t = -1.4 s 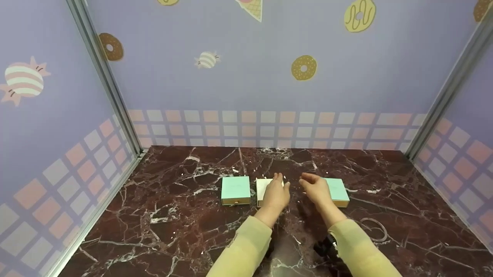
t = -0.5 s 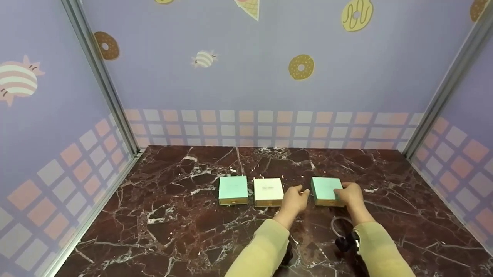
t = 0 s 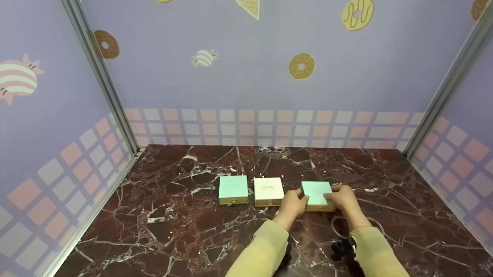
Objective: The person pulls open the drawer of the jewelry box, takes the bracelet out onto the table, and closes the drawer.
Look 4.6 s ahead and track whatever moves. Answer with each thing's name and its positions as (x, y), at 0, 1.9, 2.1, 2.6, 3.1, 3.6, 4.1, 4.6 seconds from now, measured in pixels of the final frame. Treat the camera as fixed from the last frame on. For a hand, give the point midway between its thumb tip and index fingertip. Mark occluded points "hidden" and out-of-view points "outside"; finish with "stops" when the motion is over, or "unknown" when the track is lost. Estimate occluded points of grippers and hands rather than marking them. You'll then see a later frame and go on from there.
mint green jewelry box with sliding drawer: (317, 195) (302, 221) (298, 223) (287, 227) (283, 227) (283, 228) (282, 230) (282, 234)
left hand: (301, 188) (285, 212) (281, 213) (271, 217) stops
right hand: (325, 188) (309, 214) (305, 215) (297, 220) (292, 221) stops

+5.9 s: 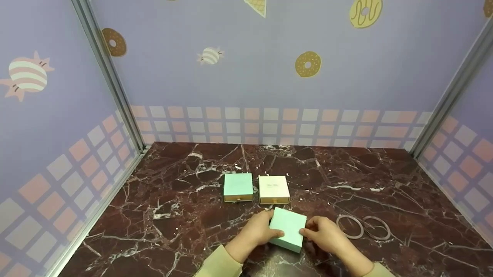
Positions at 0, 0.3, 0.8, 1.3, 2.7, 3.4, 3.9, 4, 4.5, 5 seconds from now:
right hand: (300, 228) (298, 223) (298, 221) (299, 222) (299, 220) (302, 221) (303, 224) (303, 224) (306, 225) (310, 226)

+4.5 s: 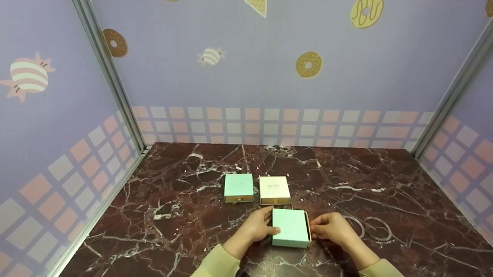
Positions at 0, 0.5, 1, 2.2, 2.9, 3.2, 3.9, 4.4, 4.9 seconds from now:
right hand: (307, 226) (310, 227) (315, 227) (324, 228) (331, 227) (334, 227) (333, 222) (322, 211) (316, 216)

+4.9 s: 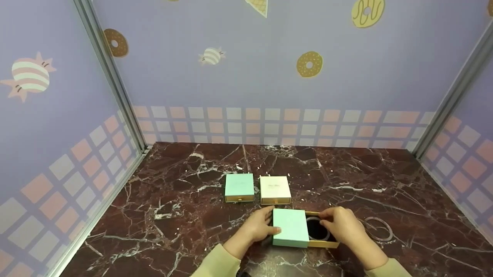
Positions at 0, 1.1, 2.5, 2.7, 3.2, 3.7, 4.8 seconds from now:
pale translucent bangle bracelet: (317, 229) (318, 227) (320, 226) (320, 226) (320, 226) (321, 225) (325, 221)
right hand: (317, 216) (319, 215) (319, 211) (319, 211) (320, 211) (319, 211) (325, 208)

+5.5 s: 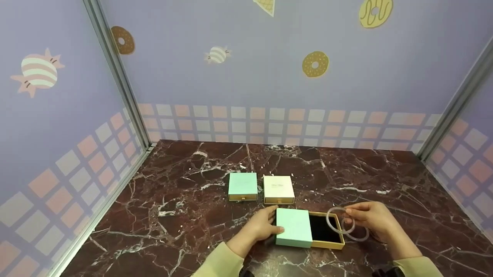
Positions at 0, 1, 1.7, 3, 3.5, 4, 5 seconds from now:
pale translucent bangle bracelet: (340, 220) (365, 221) (388, 223) hidden hidden (407, 230) (407, 230)
right hand: (341, 209) (364, 211) (387, 215) unknown

